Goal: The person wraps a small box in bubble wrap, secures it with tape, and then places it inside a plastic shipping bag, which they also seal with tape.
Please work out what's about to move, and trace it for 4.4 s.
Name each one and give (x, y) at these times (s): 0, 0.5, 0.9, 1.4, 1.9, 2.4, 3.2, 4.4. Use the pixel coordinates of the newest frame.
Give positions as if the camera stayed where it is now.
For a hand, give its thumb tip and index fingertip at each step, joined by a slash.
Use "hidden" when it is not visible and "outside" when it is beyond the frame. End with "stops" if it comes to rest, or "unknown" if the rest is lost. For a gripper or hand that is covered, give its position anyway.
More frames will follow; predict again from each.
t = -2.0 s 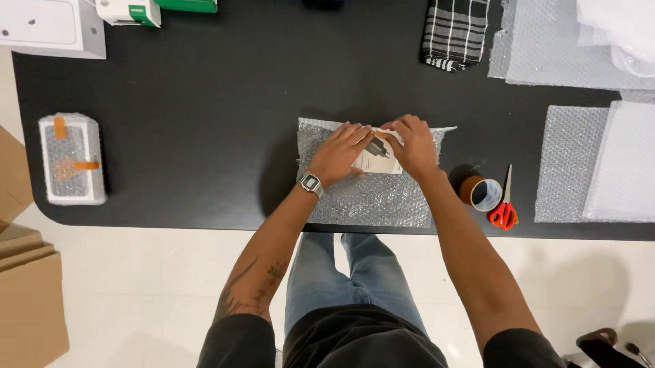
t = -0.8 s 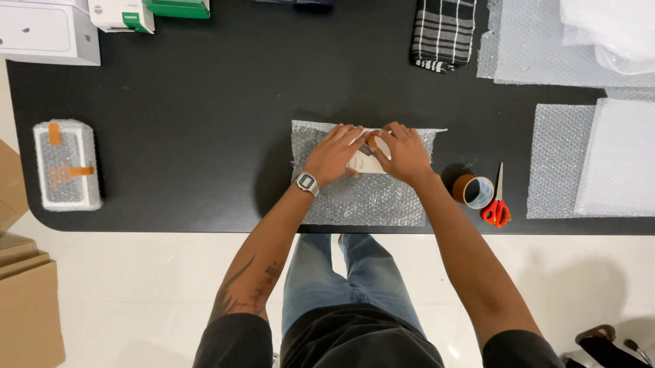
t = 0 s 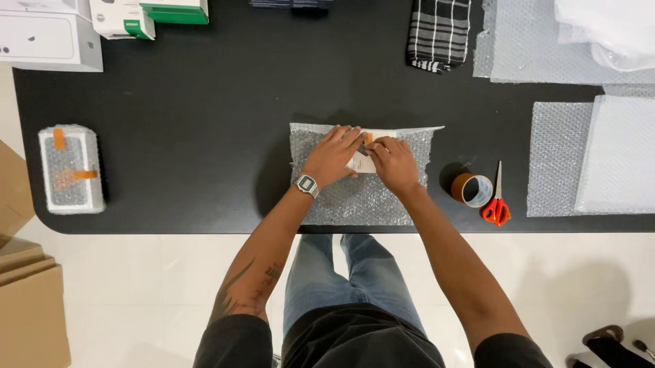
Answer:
small white charger box: (366, 152) (366, 151) (367, 150) (368, 150) (364, 149) (364, 145) (369, 169) (366, 160)
bubble wrap sheet: (361, 179) (361, 179) (365, 179) (369, 181) (368, 183) (367, 180) (375, 198) (369, 193)
left hand: (356, 174)/(362, 138) (356, 174)/(362, 139) (358, 170)/(365, 135) (361, 170)/(363, 138) (367, 198)/(361, 190) (353, 161)/(355, 121) (359, 175)/(369, 145) (356, 157)/(361, 125)
right hand: (368, 149)/(369, 148) (366, 156)/(370, 156) (383, 153)/(389, 138) (389, 160)/(401, 134) (386, 174)/(385, 163) (385, 125)/(389, 121) (378, 182)/(383, 157) (366, 231)/(360, 215)

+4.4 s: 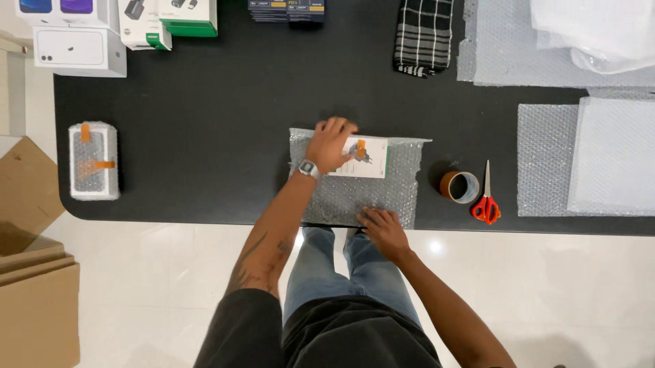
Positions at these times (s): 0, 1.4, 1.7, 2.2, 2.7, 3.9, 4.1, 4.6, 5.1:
bubble wrap sheet: (357, 182) (360, 160) (359, 160) (360, 160) (359, 160) (353, 162) stops
orange tape roll: (460, 186) (460, 186) (460, 186) (460, 186) (460, 186) (504, 221) (566, 259) (614, 249) outside
left hand: (353, 157)/(357, 127) (347, 163)/(358, 145) (349, 159)/(347, 140) (349, 140)/(353, 141) (352, 149)/(352, 143) (505, 248)/(511, 184) (553, 289)/(585, 221) (594, 285)/(603, 217) (609, 345)/outside
right hand: (363, 229)/(357, 214) (380, 158)/(380, 138) (382, 158)/(383, 140) (382, 151)/(385, 149) (381, 151)/(386, 139) (511, 216)/(513, 212) (560, 237)/(576, 229) (576, 270)/(633, 249) (641, 303)/outside

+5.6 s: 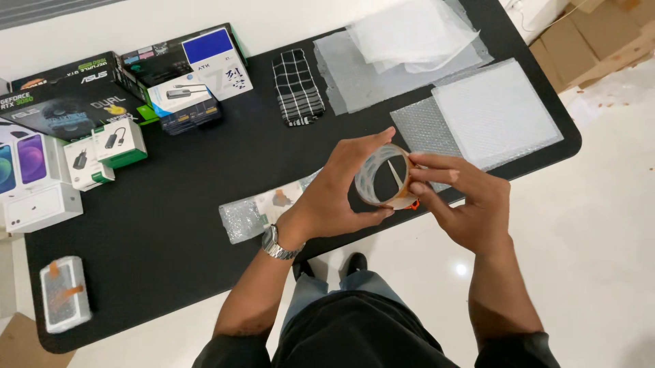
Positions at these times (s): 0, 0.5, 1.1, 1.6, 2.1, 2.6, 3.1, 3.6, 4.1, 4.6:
orange tape roll: (386, 178) (387, 189) (392, 196) (386, 201) (382, 205) (380, 205) (382, 208) (387, 204) (386, 197) (391, 187)
red-handled scissors: (400, 184) (400, 184) (400, 184) (400, 184) (400, 184) (400, 184) (400, 184) (400, 184) (400, 191) (447, 196)
left hand: (396, 213)/(391, 133) (392, 219)/(409, 166) (400, 227)/(405, 172) (399, 230)/(403, 163) (399, 225)/(399, 177) (393, 226)/(395, 179) (399, 222)/(397, 164) (404, 218)/(407, 183) (396, 216)/(396, 166) (402, 212)/(410, 159)
right hand: (406, 185)/(407, 169) (409, 184)/(410, 189) (416, 183)/(415, 193) (412, 194)/(420, 173) (407, 195)/(408, 178) (404, 193)/(407, 178) (408, 188)/(414, 159) (418, 181)/(431, 151) (398, 203)/(410, 192) (444, 216)/(441, 185)

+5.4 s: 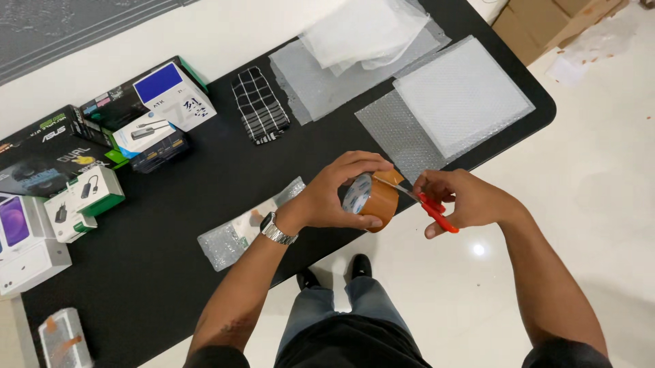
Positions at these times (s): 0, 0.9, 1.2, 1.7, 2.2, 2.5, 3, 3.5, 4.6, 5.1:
small white charger box: (253, 222) (253, 222) (253, 222) (253, 222) (253, 222) (253, 222) (253, 222) (253, 222) (280, 225) (278, 223)
bubble wrap sheet: (248, 226) (248, 226) (248, 226) (248, 226) (248, 226) (248, 226) (248, 226) (248, 226) (277, 226) (276, 223)
orange tape roll: (370, 201) (364, 194) (352, 206) (353, 205) (356, 198) stops
red-handled scissors: (422, 200) (402, 192) (382, 199) stops
orange tape strip: (389, 177) (382, 162) (376, 161) (369, 159) (362, 157) (358, 152) (340, 150) (318, 155) (289, 184) (279, 186)
left hand: (381, 229)/(391, 169) (380, 217)/(384, 164) (366, 218)/(366, 183) (368, 216)/(368, 185) (373, 179)/(360, 155) (361, 176)/(353, 150) (341, 178)/(337, 155) (316, 183)/(309, 157) (268, 226)/(264, 217) (263, 219)/(263, 214)
right hand: (422, 239)/(413, 196) (403, 213)/(407, 198) (381, 212)/(388, 201) (383, 212)/(387, 205) (381, 195)/(386, 185) (369, 179)/(369, 160) (347, 172)/(345, 149) (334, 173)/(327, 153) (291, 213)/(287, 196) (283, 212)/(284, 196)

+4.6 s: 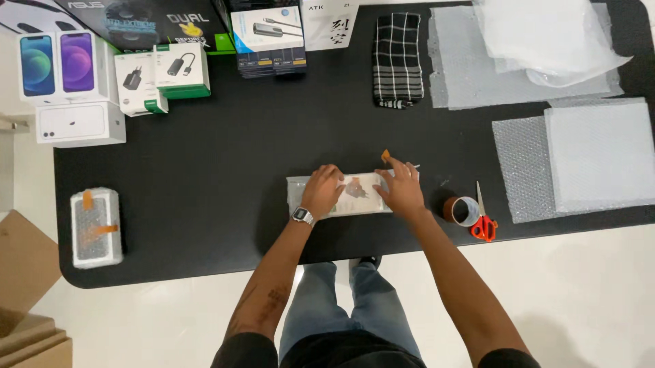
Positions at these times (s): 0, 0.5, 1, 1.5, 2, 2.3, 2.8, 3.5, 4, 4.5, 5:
small white charger box: (357, 193) (357, 190) (357, 192) (362, 209) (357, 212) (354, 210) (351, 211) (355, 209) (355, 210) (360, 211) (350, 192)
bubble wrap sheet: (354, 193) (355, 190) (355, 192) (360, 208) (357, 210) (353, 208) (352, 209) (355, 209) (355, 209) (357, 211) (351, 189)
orange tape strip: (386, 156) (374, 154) (374, 160) (381, 175) (359, 197) (357, 196) (357, 197) (359, 199) (359, 200) (361, 205) (337, 183)
left hand: (344, 189)/(343, 178) (344, 180)/(345, 174) (349, 190)/(349, 179) (347, 205)/(351, 199) (346, 201)/(350, 197) (346, 201)/(349, 198) (345, 202)/(347, 199) (345, 203)/(349, 199) (346, 206)/(350, 202) (348, 209)/(351, 209) (339, 195)/(333, 189)
right hand: (374, 187)/(376, 168) (367, 183)/(373, 166) (373, 188)/(375, 176) (375, 202)/(381, 189) (357, 206)/(361, 196) (357, 203)/(363, 197) (355, 200)/(360, 186) (361, 200)/(360, 196) (361, 196)/(358, 193) (360, 199)/(367, 180) (389, 198)/(400, 193)

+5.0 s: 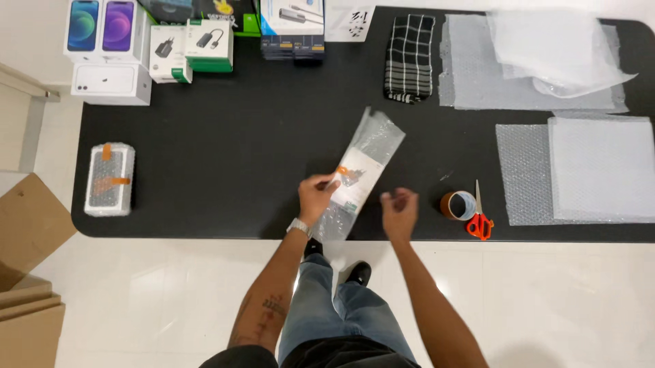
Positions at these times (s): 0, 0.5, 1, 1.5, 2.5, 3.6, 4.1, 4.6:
small white charger box: (354, 180) (366, 193) (368, 193) (361, 196) (347, 169) stops
bubble wrap sheet: (355, 178) (366, 193) (368, 193) (361, 196) (346, 160) stops
orange tape roll: (458, 205) (458, 205) (458, 205) (458, 205) (458, 205) (567, 204) (568, 208) (568, 211)
orange tape strip: (342, 171) (352, 185) (350, 180) (348, 174) stops
left hand: (343, 183)/(338, 177) (358, 180)/(346, 163) (369, 159)/(358, 154) (339, 151)/(332, 144) (401, 178)/(399, 161) (542, 229)/(591, 185) (527, 228)/(605, 198) (535, 235)/(602, 197)
right hand: (391, 190)/(402, 186) (375, 193)/(384, 184) (374, 193)/(384, 180) (370, 194)/(380, 180) (430, 242)/(429, 238) (578, 217)/(596, 205) (579, 214)/(589, 213) (583, 212)/(585, 219)

